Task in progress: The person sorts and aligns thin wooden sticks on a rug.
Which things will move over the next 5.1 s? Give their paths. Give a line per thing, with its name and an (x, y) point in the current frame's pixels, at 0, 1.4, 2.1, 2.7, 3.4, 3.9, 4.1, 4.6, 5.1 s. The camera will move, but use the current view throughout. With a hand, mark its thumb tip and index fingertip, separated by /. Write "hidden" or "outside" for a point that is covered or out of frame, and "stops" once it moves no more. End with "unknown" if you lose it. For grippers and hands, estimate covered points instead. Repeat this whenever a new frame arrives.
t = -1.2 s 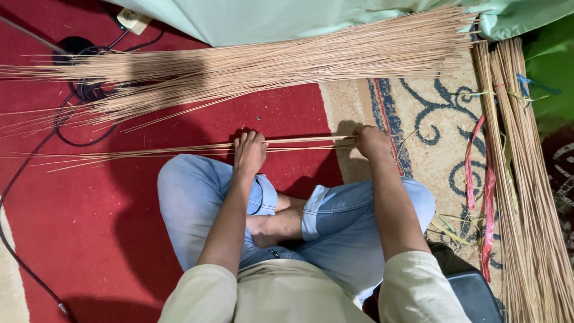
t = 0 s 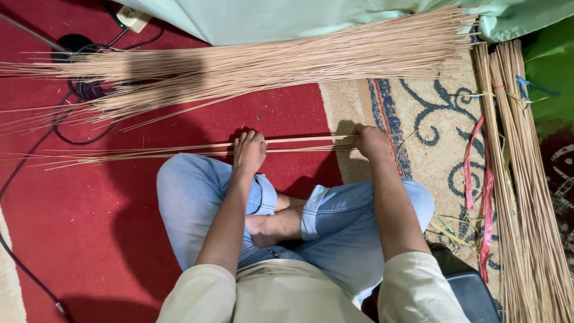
small bunch of thin wooden sticks: (224, 147) (224, 148) (220, 151) (211, 153) stops
single long wooden stick: (242, 93) (242, 93) (242, 93) (242, 100) (252, 121) (246, 162) (236, 195) (201, 214) (217, 220)
left hand: (265, 145)/(262, 143) (265, 145)/(267, 141) (272, 147)/(265, 138) (245, 121)/(235, 104) (247, 134)/(245, 126) (199, 181)/(199, 182) (235, 195)/(229, 203) (272, 212)/(265, 208) (261, 218)/(248, 219)
right hand: (357, 137)/(353, 136) (353, 138)/(348, 135) (336, 150)/(342, 136) (347, 139)/(347, 136) (342, 129)/(343, 101) (332, 138)/(334, 135) (303, 173)/(306, 172) (313, 206)/(319, 204) (318, 206)/(322, 205)

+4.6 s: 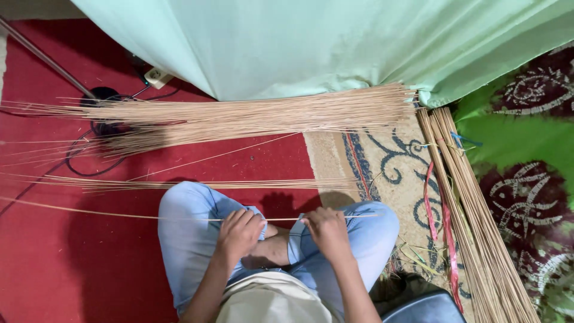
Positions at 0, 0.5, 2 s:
single long wooden stick: (206, 220) (219, 225) (207, 219)
left hand: (266, 219)/(260, 219) (257, 224)/(245, 228) (229, 219)/(227, 221)
right hand: (300, 220)/(305, 221) (304, 220)/(307, 221) (332, 225)/(328, 221)

